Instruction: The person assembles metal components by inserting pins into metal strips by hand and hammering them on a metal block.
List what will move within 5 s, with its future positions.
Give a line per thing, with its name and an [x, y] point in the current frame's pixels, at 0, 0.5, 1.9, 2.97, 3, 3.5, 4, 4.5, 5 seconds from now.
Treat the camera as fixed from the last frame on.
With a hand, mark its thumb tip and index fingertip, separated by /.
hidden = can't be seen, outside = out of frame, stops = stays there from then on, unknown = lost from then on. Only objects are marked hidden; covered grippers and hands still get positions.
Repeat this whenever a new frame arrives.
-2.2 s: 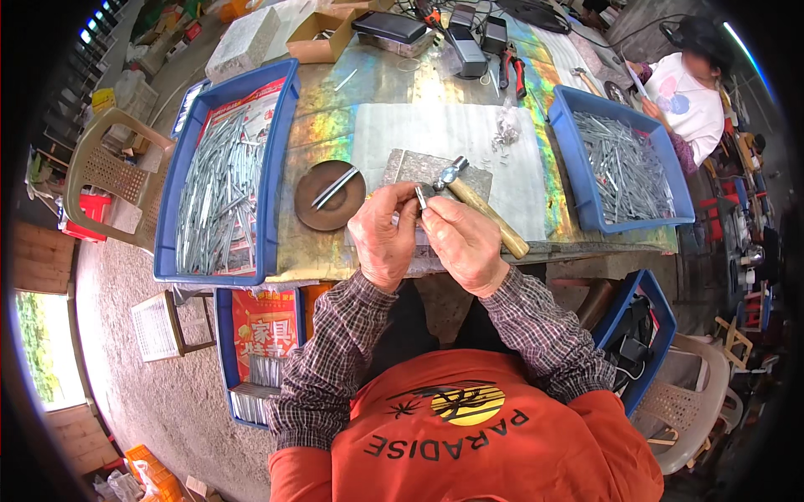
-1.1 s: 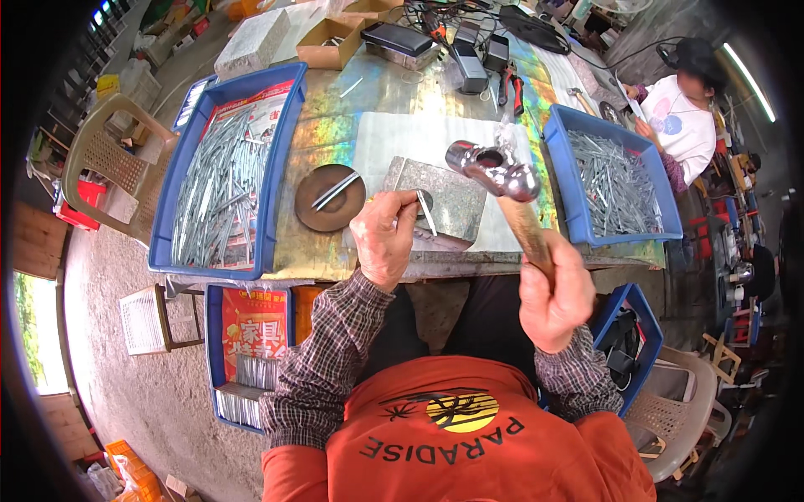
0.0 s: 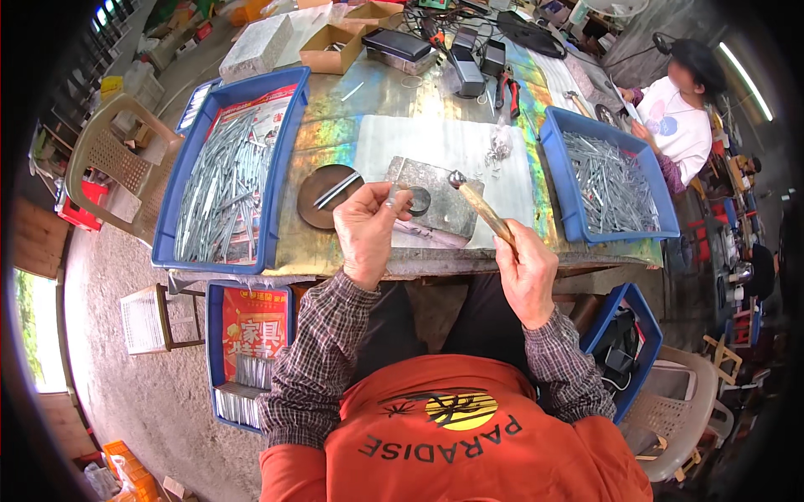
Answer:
ball-peen hammer with wooden handle: [487, 215] [470, 215] stops
thin silver metal strip: [393, 201] [366, 199] [428, 269] [333, 204] [335, 203] [335, 199] stops
left hand: [402, 193]/[401, 189] [374, 199]/[380, 197] [421, 274]/[426, 256] [323, 224]/[323, 215] [322, 223]/[322, 214] [318, 218]/[320, 209] stops
right hand: [499, 239]/[505, 223] [481, 243]/[487, 217] [418, 274]/[426, 265] [467, 249]/[467, 249] [467, 249]/[467, 250] [465, 250]/[466, 249] [476, 247]/[475, 245] [506, 229]/[504, 228] [507, 224]/[505, 224]

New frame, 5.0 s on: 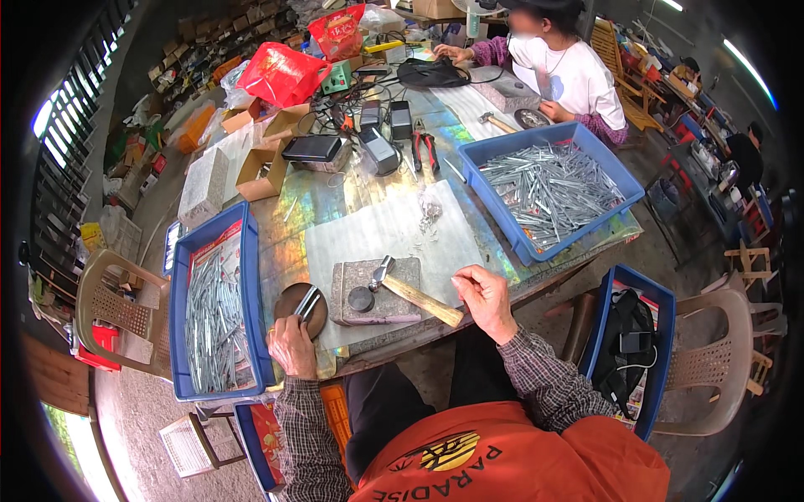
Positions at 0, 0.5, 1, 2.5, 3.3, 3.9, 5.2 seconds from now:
left hand: [302, 324]/[298, 320] [300, 324]/[297, 320] [301, 325]/[298, 319] [301, 323]/[299, 317] [301, 316]/[299, 312] [294, 323]/[293, 319] [243, 361]/[234, 357]

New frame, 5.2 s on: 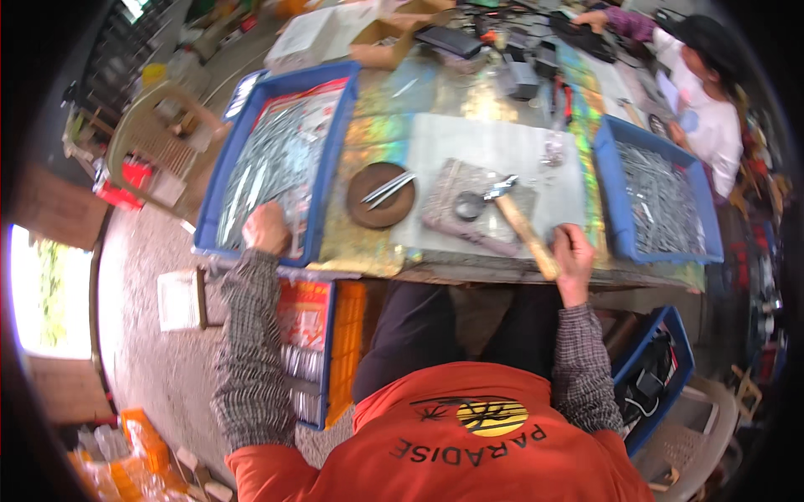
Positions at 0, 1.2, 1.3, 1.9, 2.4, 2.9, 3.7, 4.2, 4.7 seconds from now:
left hand: [283, 228]/[273, 222] [274, 219]/[272, 215] [275, 217]/[272, 214] [272, 213]/[269, 211] [271, 212]/[267, 210] stops

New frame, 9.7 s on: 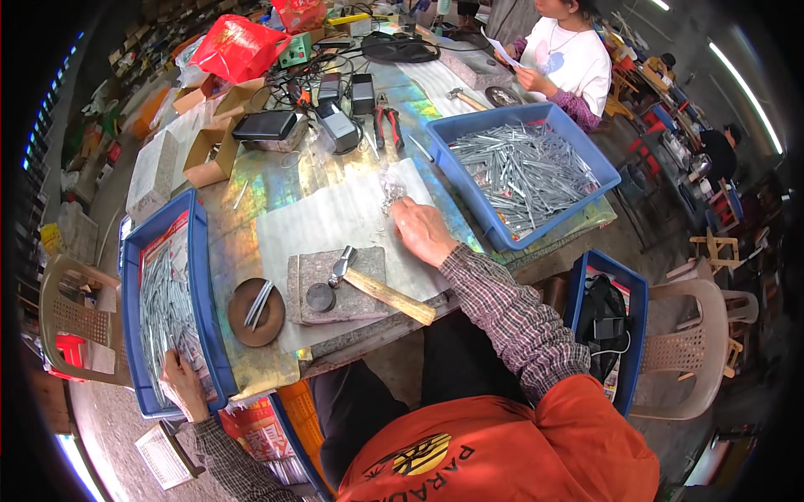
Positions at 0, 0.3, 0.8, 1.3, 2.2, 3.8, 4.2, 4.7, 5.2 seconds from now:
left hand: [179, 356]/[175, 353] [178, 356]/[174, 352] [178, 355]/[175, 352] [179, 354]/[176, 352] [177, 354]/[173, 353] [317, 335]/[316, 326] [318, 335]/[317, 324] [322, 335]/[318, 327] [326, 335]/[320, 324]
right hand: [398, 223]/[400, 220] [407, 228]/[409, 220] [412, 235]/[412, 230] [412, 236]/[414, 236] [412, 244]/[411, 239] [361, 340]/[354, 332] [363, 338]/[357, 332] stops

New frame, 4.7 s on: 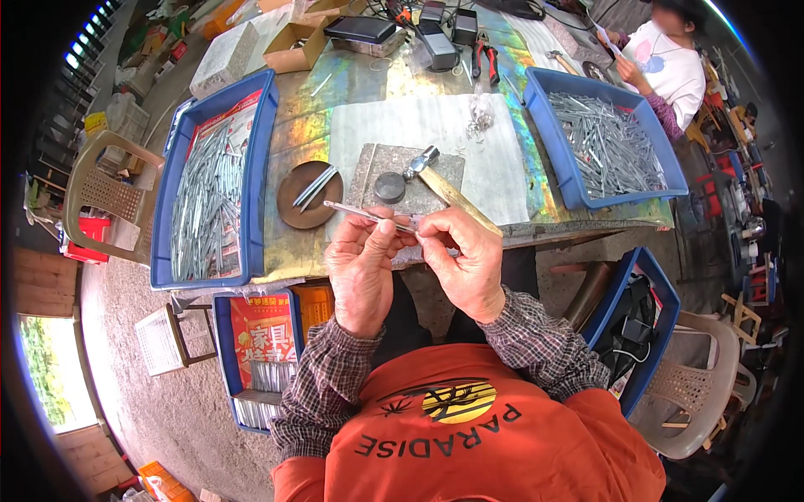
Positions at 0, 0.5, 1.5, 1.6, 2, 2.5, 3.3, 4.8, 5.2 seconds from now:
ball-peen hammer with wooden handle: [448, 193] [448, 193] [448, 193] [448, 193] [448, 193] [448, 193] hidden [462, 191] [468, 198]
thin silver metal strip: [369, 217] [370, 218] [372, 225] [371, 224] [362, 214] [361, 172] [381, 175] [403, 195] [402, 196]
left hand: [383, 224]/[381, 215] [386, 225]/[384, 212] [382, 230]/[383, 220] [382, 230]/[383, 221] [373, 217]/[374, 207] [374, 179]/[375, 176] [386, 188]/[383, 175] stops
right hand: [423, 237]/[425, 230] [423, 233]/[426, 228] [421, 242]/[427, 238] [421, 244]/[426, 240] [417, 233]/[420, 225] [450, 218]/[453, 211] [390, 175]/[384, 149] [477, 216]/[477, 190] [475, 222]/[480, 193]

